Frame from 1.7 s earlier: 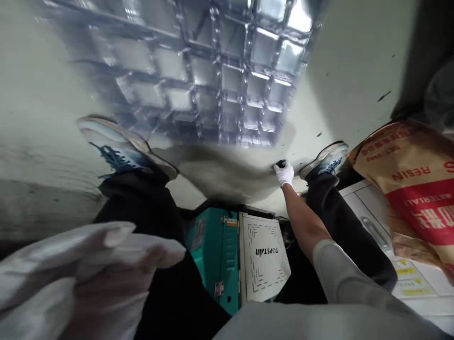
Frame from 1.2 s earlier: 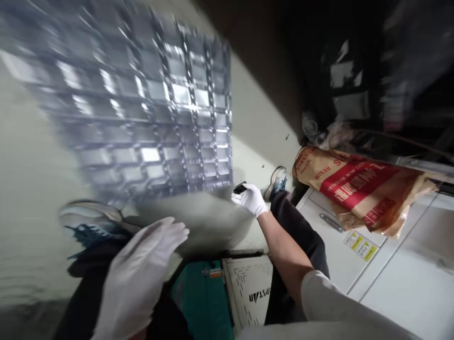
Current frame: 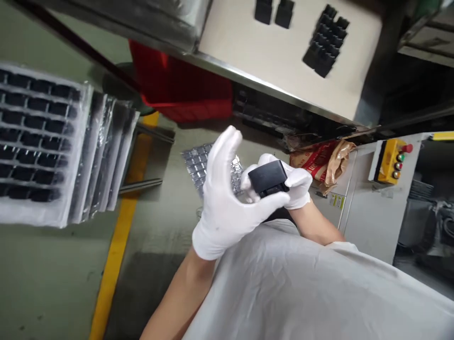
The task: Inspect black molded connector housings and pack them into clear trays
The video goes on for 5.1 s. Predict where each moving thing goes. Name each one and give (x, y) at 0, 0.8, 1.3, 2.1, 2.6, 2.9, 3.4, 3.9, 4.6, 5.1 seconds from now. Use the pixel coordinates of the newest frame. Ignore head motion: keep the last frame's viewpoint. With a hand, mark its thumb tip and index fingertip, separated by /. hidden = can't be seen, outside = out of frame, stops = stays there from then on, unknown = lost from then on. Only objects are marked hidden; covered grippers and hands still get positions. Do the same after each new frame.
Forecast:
black connector housing: (268, 178) (235, 186) (201, 186) (221, 215) (221, 200) (228, 196) (231, 194) (187, 221) (212, 197) (251, 200)
black air blow gun: hidden hidden (280, 139) (285, 197) (283, 184) (279, 187) (277, 173) (297, 140) hidden hidden
left hand: (285, 205)/(243, 136) (246, 206)/(243, 178) (210, 199)/(208, 179) (234, 217)/(224, 212) (238, 201)/(224, 200) (218, 208)/(227, 186) (230, 206)/(235, 179) (185, 225)/(188, 212) (214, 197)/(214, 185) (253, 186)/(245, 199)
right hand: (288, 179)/(263, 172) (245, 206)/(235, 180) (275, 137)/(278, 135) (279, 205)/(290, 206) (279, 193)/(289, 193) (276, 192)/(276, 193) (275, 179)/(274, 178) (302, 137)/(305, 136) (236, 189)/(244, 173) (253, 178)/(239, 187)

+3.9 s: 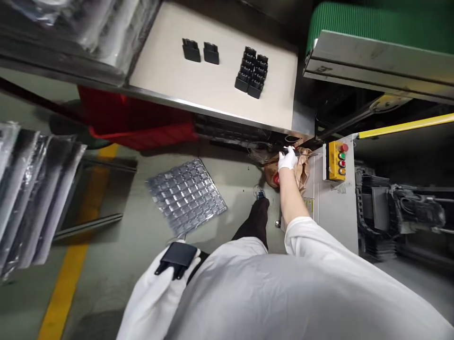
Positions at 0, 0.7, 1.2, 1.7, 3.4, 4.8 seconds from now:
black connector housing: (177, 259) (205, 225) (248, 219) (235, 226) (237, 251) (242, 187)
left hand: (175, 264)/(179, 247) (206, 223)/(206, 210) (249, 202)/(242, 219) (224, 240)/(224, 200) (237, 256)/(230, 233) (241, 202)/(237, 172)
right hand: (289, 147)/(291, 146) (231, 210)/(237, 191) (247, 195)/(234, 207) unknown

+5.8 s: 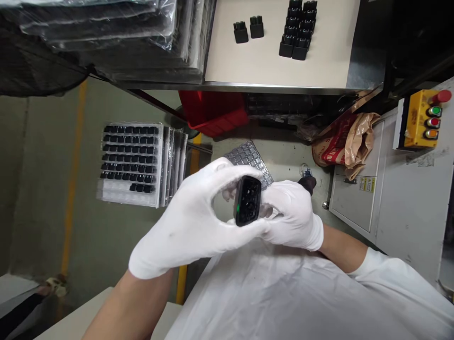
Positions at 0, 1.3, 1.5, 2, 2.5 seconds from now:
black connector housing: (247, 200) (262, 217) (263, 219) (253, 208) hidden
left hand: (265, 217)/(261, 179) (278, 234)/(273, 206) (279, 238)/(273, 209) (268, 220)/(257, 205) (270, 213)/(266, 202)
right hand: (239, 228)/(266, 217) (258, 255)/(276, 238) (256, 260)/(272, 240) (246, 226)/(257, 219) (351, 169)/(355, 166)

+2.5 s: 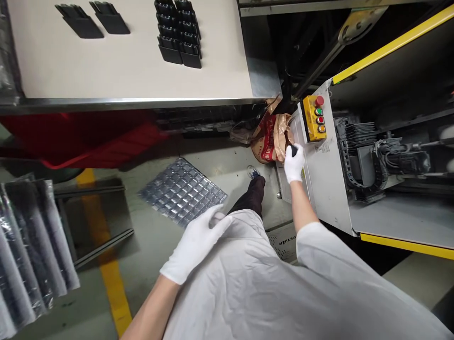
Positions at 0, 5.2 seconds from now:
empty clear plastic tray: (183, 193) (298, 216)
red plastic bin: (89, 139) (212, 107)
left hand: (231, 214)/(225, 205) (222, 161)/(216, 164)
right hand: (289, 149)/(291, 146) (325, 266)/(317, 243)

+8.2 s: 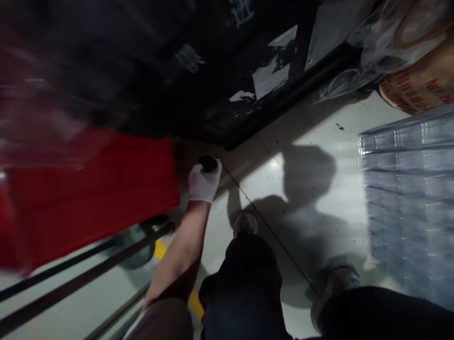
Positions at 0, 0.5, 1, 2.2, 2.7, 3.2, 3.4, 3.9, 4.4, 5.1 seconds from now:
black connector housing: (207, 164) (254, 195) (273, 177) (303, 197) (306, 189) (292, 170) (290, 161) (278, 202) (290, 179) (314, 177)
empty clear plastic tray: hidden (361, 154) hidden (305, 121) hidden hidden hidden hidden hidden hidden
left hand: (204, 164)/(208, 153) (248, 189)/(243, 168) (275, 179)/(259, 158) (303, 199)/(293, 188) (306, 188)/(296, 183) (295, 169)/(287, 156) (287, 157)/(281, 141) (278, 204)/(272, 191) (291, 180)/(285, 173) (315, 174)/(312, 173)

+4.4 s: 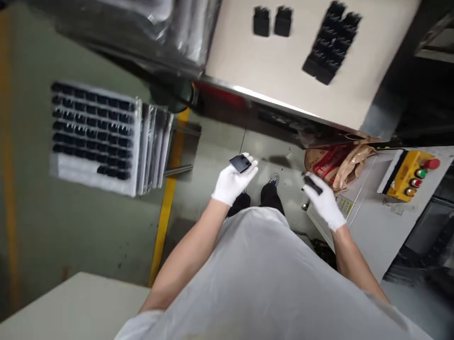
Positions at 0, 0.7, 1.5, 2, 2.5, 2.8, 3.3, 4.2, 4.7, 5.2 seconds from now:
black connector housing: (240, 163) (260, 182) (257, 172) (266, 168) (287, 178) (293, 181) (292, 166) (288, 183) (300, 185) (308, 189)
black air blow gun: (312, 184) (311, 182) (300, 178) (309, 171) (308, 198) (305, 203) (305, 201) (289, 208) (294, 217) (309, 218)
left hand: (240, 165)/(243, 156) (263, 181)/(262, 178) (257, 178)/(241, 152) (265, 166)/(275, 151) (298, 201)/(313, 162) (310, 213)/(322, 160) (302, 179)/(313, 155) (295, 193)/(300, 166) (311, 195)/(309, 184) (320, 153)/(325, 186)
right hand: (308, 183)/(305, 180) (308, 191)/(323, 190) (296, 184)/(299, 185) (298, 174)/(298, 173) (299, 195)/(299, 194) (296, 200)/(297, 197) (296, 199)/(296, 197) (282, 205)/(281, 203) (287, 212)/(287, 210) (300, 215)/(300, 213)

